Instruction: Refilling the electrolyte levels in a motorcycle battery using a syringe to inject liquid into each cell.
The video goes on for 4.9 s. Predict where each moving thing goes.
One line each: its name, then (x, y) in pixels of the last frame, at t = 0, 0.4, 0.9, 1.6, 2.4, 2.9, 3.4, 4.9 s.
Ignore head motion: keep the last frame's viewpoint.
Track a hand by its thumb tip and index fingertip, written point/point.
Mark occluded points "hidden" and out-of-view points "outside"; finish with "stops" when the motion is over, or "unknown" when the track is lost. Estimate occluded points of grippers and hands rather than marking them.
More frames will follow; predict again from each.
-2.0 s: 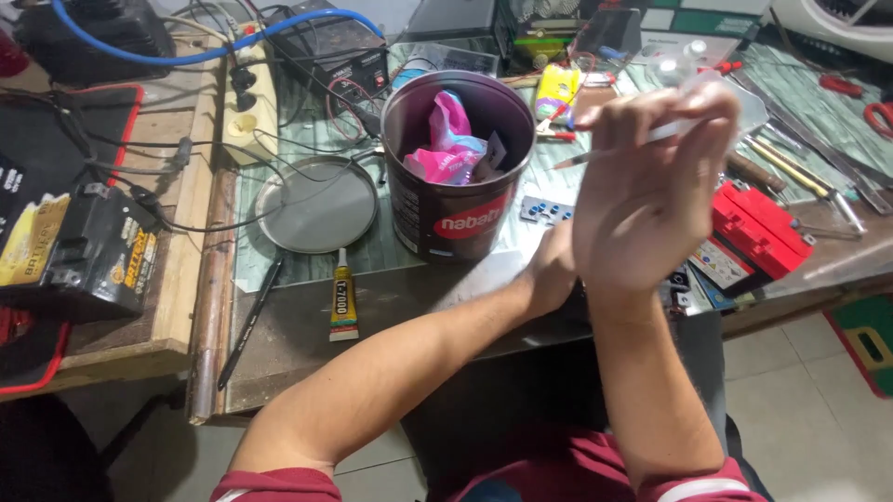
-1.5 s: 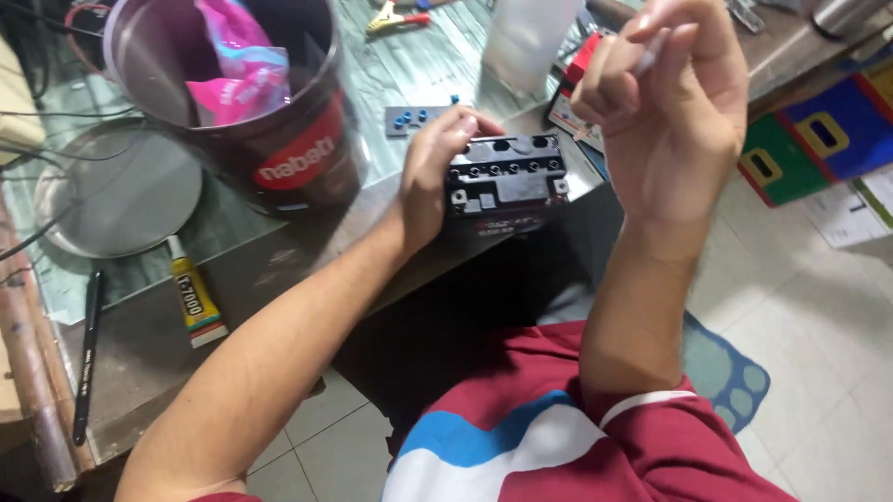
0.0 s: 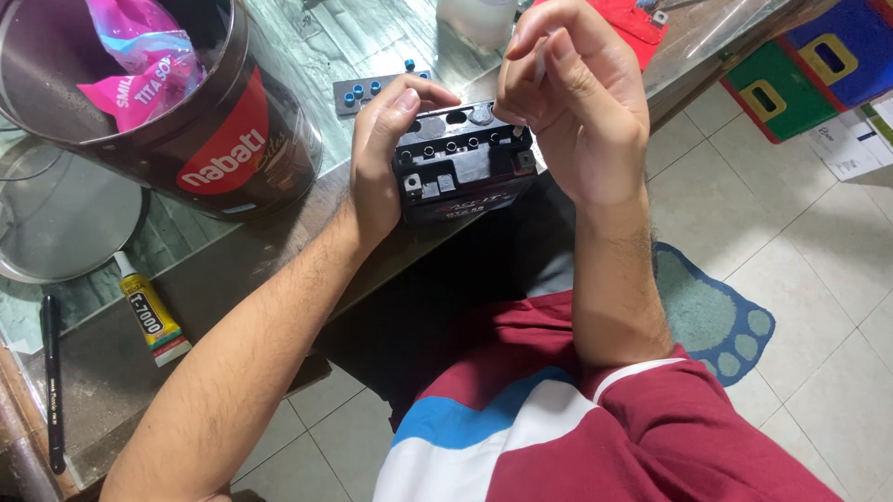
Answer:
thin clear plastic syringe: (539, 67) (544, 87) (550, 90) (548, 98) hidden hidden hidden hidden
small black motorcycle battery with open cells: (465, 165) (467, 164) (500, 191) stops
left hand: (412, 96)/(456, 110) (414, 98)/(457, 103) (503, 101)/(512, 18) (533, 22)/(531, 48) (533, 5)/(588, 31) outside (506, 24)/(572, 28) outside
right hand: (552, 38)/(519, 56) (565, 65)/(536, 93) (568, 76)/(537, 46) (574, 69)/(545, 56) (574, 77)/(562, 77) (573, 72)/(570, 84) (570, 67)/(568, 77) (571, 64)/(577, 79)

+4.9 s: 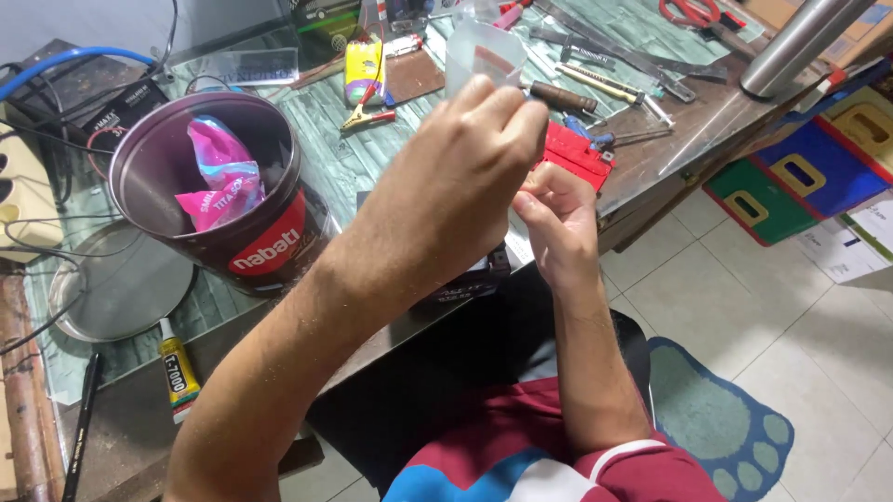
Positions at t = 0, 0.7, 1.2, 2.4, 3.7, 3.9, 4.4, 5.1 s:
thin clear plastic syringe: hidden hidden hidden (522, 184) (510, 194) (523, 172) stops
left hand: (467, 164)/(516, 166) (471, 159)/(509, 171) (484, 155)/(513, 169) (487, 149)/(518, 162) (481, 158)/(510, 162) (531, 111)/(528, 129) (484, 170)/(511, 172) (500, 117)/(532, 133)
right hand: (518, 196)/(524, 205) (514, 191)/(521, 198) (519, 197)/(486, 170) (520, 209)/(516, 208) (516, 204)/(496, 196) (517, 211)/(515, 205) (517, 203)/(503, 185) (518, 214)/(518, 209)

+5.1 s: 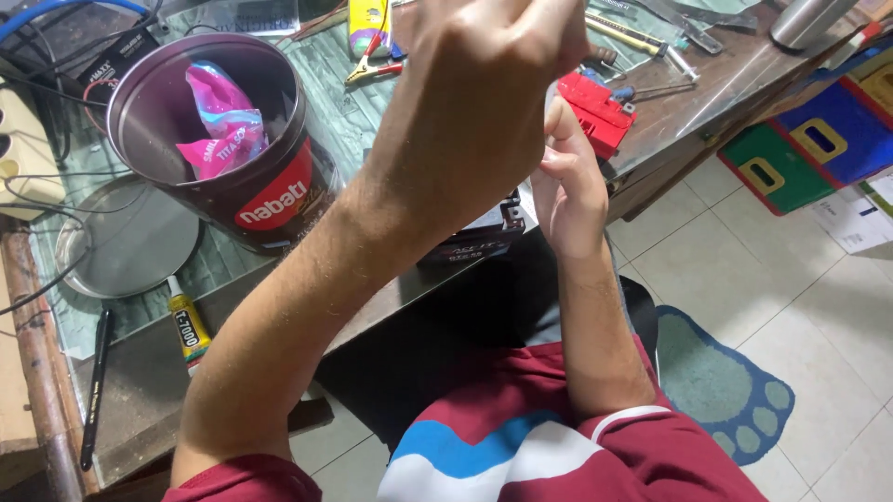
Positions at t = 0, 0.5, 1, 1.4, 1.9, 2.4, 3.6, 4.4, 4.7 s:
left hand: (528, 40)/(565, 54) (551, 37)/(557, 65) (502, 78)/(547, 94) (517, 57)/(548, 76) (506, 51)/(546, 65) (506, 42)/(540, 64) (505, 85)/(529, 97) (490, 105)/(524, 90) (492, 99)/(531, 93)
right hand: (540, 157)/(540, 153) (539, 159)/(541, 156) (540, 152)/(527, 138) (539, 159)/(541, 155) (538, 164)/(538, 163) (536, 157)/(539, 158) (532, 150)/(522, 145) (529, 153)/(535, 155) (532, 149)/(529, 148)

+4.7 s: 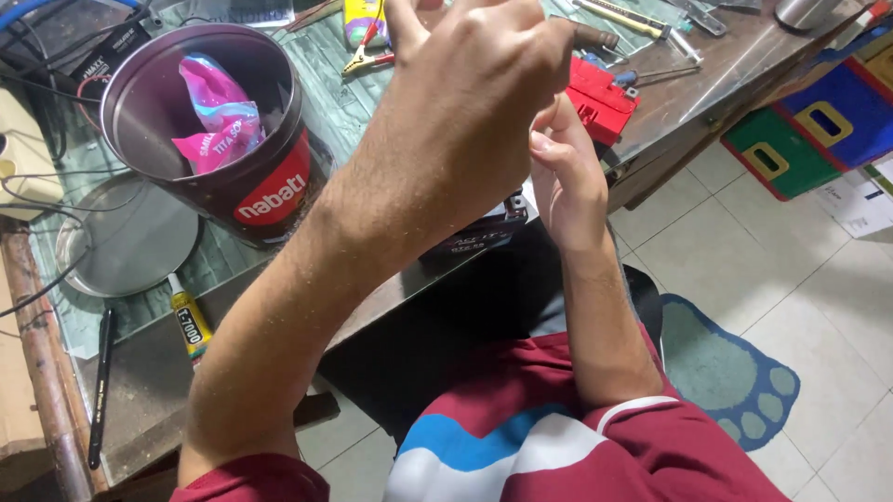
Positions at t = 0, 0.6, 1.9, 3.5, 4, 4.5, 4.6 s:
thin clear plastic syringe: hidden (544, 94) hidden (537, 114) stops
left hand: (494, 88)/(535, 81) (488, 59)/(551, 0) (500, 87)/(539, 37) unknown

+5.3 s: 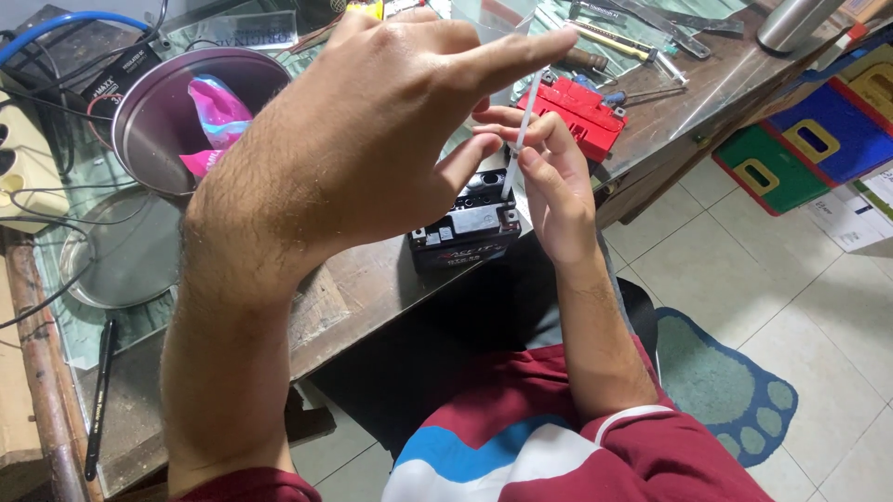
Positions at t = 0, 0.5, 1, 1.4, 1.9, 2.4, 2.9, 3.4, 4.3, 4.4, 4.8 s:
thin clear plastic syringe: (523, 130) (523, 130) (523, 132) (528, 127) (524, 127) (524, 127) (507, 38) (79, 42) (161, 68) (164, 65) (156, 91)
small black motorcycle battery with open cells: (463, 226) (463, 226) (463, 226) (463, 226) (461, 222) (460, 218) (445, 225) (428, 227) stops
left hand: (489, 144)/(567, 46) (497, 142)/(560, 44) (498, 147)/(551, 56) (477, 138)/outside (472, 260)/(413, 151) (467, 267)/(422, 163) (452, 265)/(414, 174) (444, 269)/(408, 176) stops
right hand: (522, 152)/(519, 154) (524, 152)/(521, 156) (523, 153)/(518, 154) (531, 157)/(515, 126) (586, 135)/(578, 92) (534, 152)/(525, 102) (503, 83)/(469, 43) outside/(207, 100) (169, 58)/(167, 73) (173, 59)/(161, 68) (143, 48)/(126, 56)

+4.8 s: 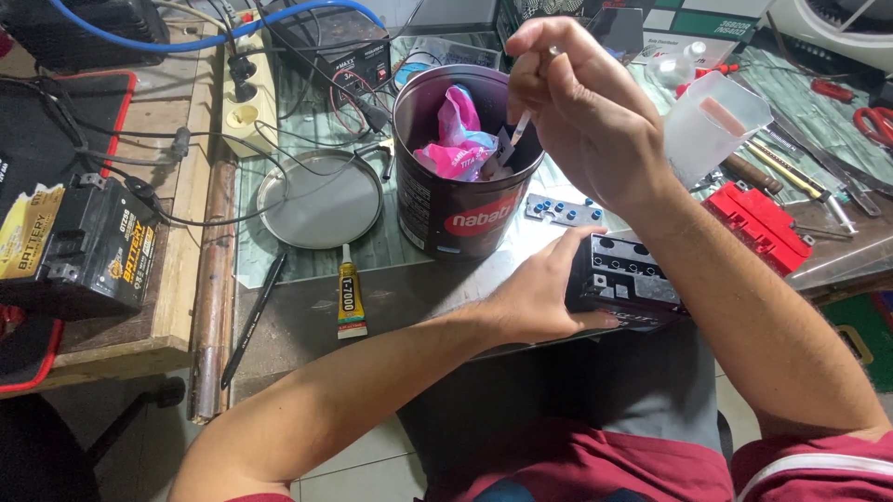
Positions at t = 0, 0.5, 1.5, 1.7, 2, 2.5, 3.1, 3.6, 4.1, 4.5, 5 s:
thin clear plastic syringe: (534, 98) (526, 119) (552, 87) (535, 98) (540, 104) (528, 115) (542, 85) (536, 92) (537, 103) stops
right hand: (559, 66)/(517, 64) (578, 77)/(552, 89) (574, 70)/(546, 71) (568, 64)/(534, 70) (584, 62)/(539, 64) (545, 76)/(512, 75) (554, 75)/(514, 58) (560, 75)/(513, 114) (549, 103)/(543, 143) (559, 101)/(542, 153) (556, 98)/(540, 148)

